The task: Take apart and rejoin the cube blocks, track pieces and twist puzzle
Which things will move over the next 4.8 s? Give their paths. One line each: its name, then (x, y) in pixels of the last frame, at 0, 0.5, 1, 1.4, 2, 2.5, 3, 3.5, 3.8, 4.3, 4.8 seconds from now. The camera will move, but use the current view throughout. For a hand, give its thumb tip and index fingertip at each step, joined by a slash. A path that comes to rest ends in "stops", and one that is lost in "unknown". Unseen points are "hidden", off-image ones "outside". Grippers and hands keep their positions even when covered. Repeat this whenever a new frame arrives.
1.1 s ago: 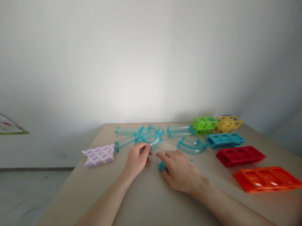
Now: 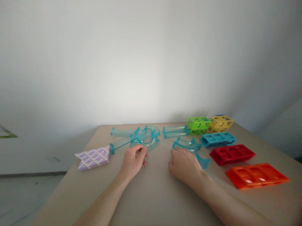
clear blue curved half-tube: (151, 144) (151, 144) (150, 145) (149, 147) (155, 173) (155, 174) (142, 160) (138, 155) (137, 155) (131, 161) (134, 167)
clear blue curved half-tube: (149, 133) (149, 133) (149, 133) (149, 133) (153, 143) (151, 147) (150, 139) (144, 142) (146, 141) (149, 146) (157, 160)
left hand: (148, 148)/(148, 153) (145, 147)/(146, 153) (140, 148)/(142, 142) (139, 146)/(142, 144) (139, 143)/(141, 142) (143, 151)/(146, 150) (139, 141)/(139, 142) (137, 143)/(135, 139) (135, 138)/(136, 139) (136, 138)/(139, 140) (147, 146)/(150, 146)
right hand: (176, 160)/(174, 160) (178, 156)/(175, 157) (158, 170)/(148, 157) (152, 163)/(146, 144) (158, 173)/(148, 169) (157, 171)/(147, 170) (156, 162)/(150, 146) (152, 167)/(144, 155) (152, 165)/(146, 152) (162, 153)/(158, 152) (162, 150)/(156, 155)

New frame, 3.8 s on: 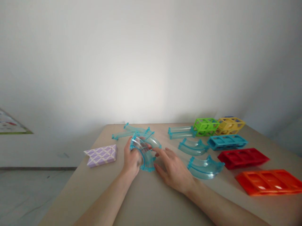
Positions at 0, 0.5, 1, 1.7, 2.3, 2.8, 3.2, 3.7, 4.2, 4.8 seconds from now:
clear blue curved half-tube: (143, 154) (138, 160) (140, 166) (151, 157) (153, 150) (155, 145) (159, 152) (154, 157) (152, 163) (145, 153)
clear blue curved half-tube: (151, 141) (155, 146) (163, 160) (167, 148) (169, 146) (169, 147) (166, 151) (161, 157) (158, 160) (149, 149)
left hand: (141, 138)/(142, 139) (142, 138)/(144, 140) (153, 146)/(156, 146) (149, 144)/(162, 150) (152, 149)/(154, 138) (159, 152)/(154, 149) (160, 153)/(156, 155) (152, 143)/(154, 141) (149, 141)/(148, 146) (140, 139)/(142, 140)
right hand: (158, 165)/(152, 152) (167, 153)/(164, 152) (169, 151)/(162, 155) (166, 157)/(171, 164) (169, 153)/(173, 161) (167, 154)/(171, 160) (166, 154)/(167, 160) (165, 158)/(166, 164) (163, 161)/(163, 169) (164, 167)/(164, 154)

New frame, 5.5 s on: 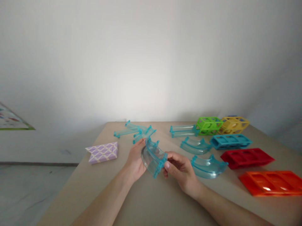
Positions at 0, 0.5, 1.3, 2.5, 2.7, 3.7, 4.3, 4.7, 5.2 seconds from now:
clear blue curved half-tube: (152, 159) (152, 162) (149, 166) (181, 176) (197, 199) (223, 205) (226, 203) (228, 202) (228, 203)
clear blue curved half-tube: (155, 156) (156, 158) (153, 161) (183, 169) (199, 193) (225, 199) (227, 197) (230, 196) (229, 196)
left hand: (150, 140)/(148, 142) (149, 140)/(150, 144) (148, 139)/(153, 144) (167, 161)/(171, 148) (188, 194)/(191, 185) (201, 209)/(204, 192) (200, 216)/(203, 209) (201, 213)/(204, 207) (180, 173)/(183, 174)
right hand: (165, 163)/(164, 168) (163, 170)/(162, 174) (162, 178)/(161, 178) outside outside (119, 178)/(101, 187) (109, 182)/(104, 190) (111, 179)/(102, 181) (143, 222)/(143, 217)

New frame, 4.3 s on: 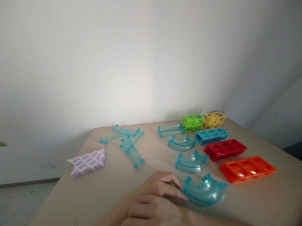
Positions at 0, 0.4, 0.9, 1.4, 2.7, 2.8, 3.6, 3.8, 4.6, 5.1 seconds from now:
clear blue straight half-tube: (133, 140) (133, 140) (133, 140) (133, 140) (133, 139) (134, 138) (140, 157) (141, 160) (142, 170) (140, 174)
clear blue wavy half-tube: (125, 131) (125, 131) (125, 131) (125, 131) (125, 131) (129, 131) (140, 140) (139, 140) (135, 135) (135, 135)
left hand: (184, 211)/(188, 204) (184, 209)/(189, 202) (165, 172)/(169, 173) (130, 145)/(126, 140) (127, 142)/(128, 143) (127, 142)/(128, 143) (135, 155)/(134, 164) (135, 159)/(135, 169) (135, 140)/(144, 143) (115, 140)/(116, 140)
right hand: (94, 193)/(88, 203) (97, 190)/(85, 194) outside/(128, 225) (141, 194)/(131, 173) (144, 187)/(135, 175) (144, 187)/(135, 175) (143, 180)/(147, 150) (144, 175)/(143, 155) (147, 171)/(145, 173) (146, 176)/(143, 178)

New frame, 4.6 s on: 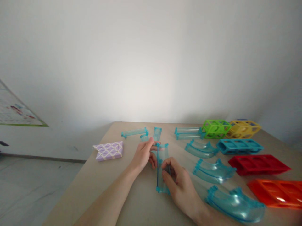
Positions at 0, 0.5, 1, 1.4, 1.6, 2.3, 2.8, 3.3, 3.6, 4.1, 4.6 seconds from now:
clear blue straight half-tube: (162, 168) (161, 171) (158, 173) (158, 174) (158, 173) (160, 167) (165, 163) (174, 166) (172, 169) (165, 172) (161, 162)
clear blue straight half-tube: (134, 132) (134, 132) (135, 134) (136, 134) (138, 135) (135, 134) (136, 132) (153, 162) (155, 174) (153, 171) (156, 164)
clear blue wavy half-tube: (157, 134) (157, 134) (157, 134) (159, 136) (162, 142) (162, 138) stops
clear blue wavy half-tube: (147, 142) (147, 142) (147, 142) (150, 156) (143, 156) (142, 136) stops
left hand: (154, 138)/(161, 142) (134, 135)/(134, 135) (135, 129)/(136, 130) (132, 128)/(141, 131) (133, 128)/(138, 132) (133, 128)/(136, 131) (140, 126)/(139, 130) (154, 141)/(158, 152) (152, 137)/(161, 154) (144, 135)/(158, 147) (148, 134)/(154, 143)
right hand: (165, 170)/(163, 171) (164, 175)/(161, 176) (162, 177)/(159, 178) (161, 177)/(158, 178) (161, 176)/(158, 177) (163, 168)/(159, 165) (167, 164)/(164, 160) (177, 164)/(172, 163) (175, 166)/(170, 164) (167, 167)/(164, 166) (170, 168)/(163, 166)

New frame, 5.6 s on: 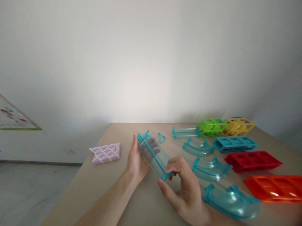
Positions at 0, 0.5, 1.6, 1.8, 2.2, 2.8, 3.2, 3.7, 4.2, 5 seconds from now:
clear blue straight half-tube: (157, 155) (163, 158) (158, 123) (166, 114) (179, 121) stops
clear blue straight half-tube: (153, 158) (159, 160) (155, 119) (165, 112) (179, 119) stops
clear blue wavy half-tube: (160, 138) (160, 138) (160, 138) (160, 138) (160, 138) (160, 138) (160, 138) (149, 147) (159, 147) (155, 150)
clear blue wavy half-tube: (139, 137) (139, 137) (139, 137) (139, 137) (139, 137) (139, 137) (140, 141) (152, 135) (168, 153) (169, 159)
left hand: (136, 134)/(152, 138) (140, 134)/(150, 135) (144, 125)/(146, 127) (161, 116)/(161, 115) (174, 118)/(173, 118) (162, 123)/(163, 123) (144, 146)/(143, 136) (144, 142)/(145, 147) (156, 156)/(153, 165) (152, 151)/(149, 149)
right hand: (162, 180)/(166, 175) (163, 182)/(169, 181) (157, 178)/(156, 157) (157, 179)/(156, 159) (156, 184)/(153, 161) (157, 185)/(151, 166) (157, 188)/(147, 175) (157, 182)/(150, 168) (164, 163)/(161, 160) (167, 161)/(163, 164)

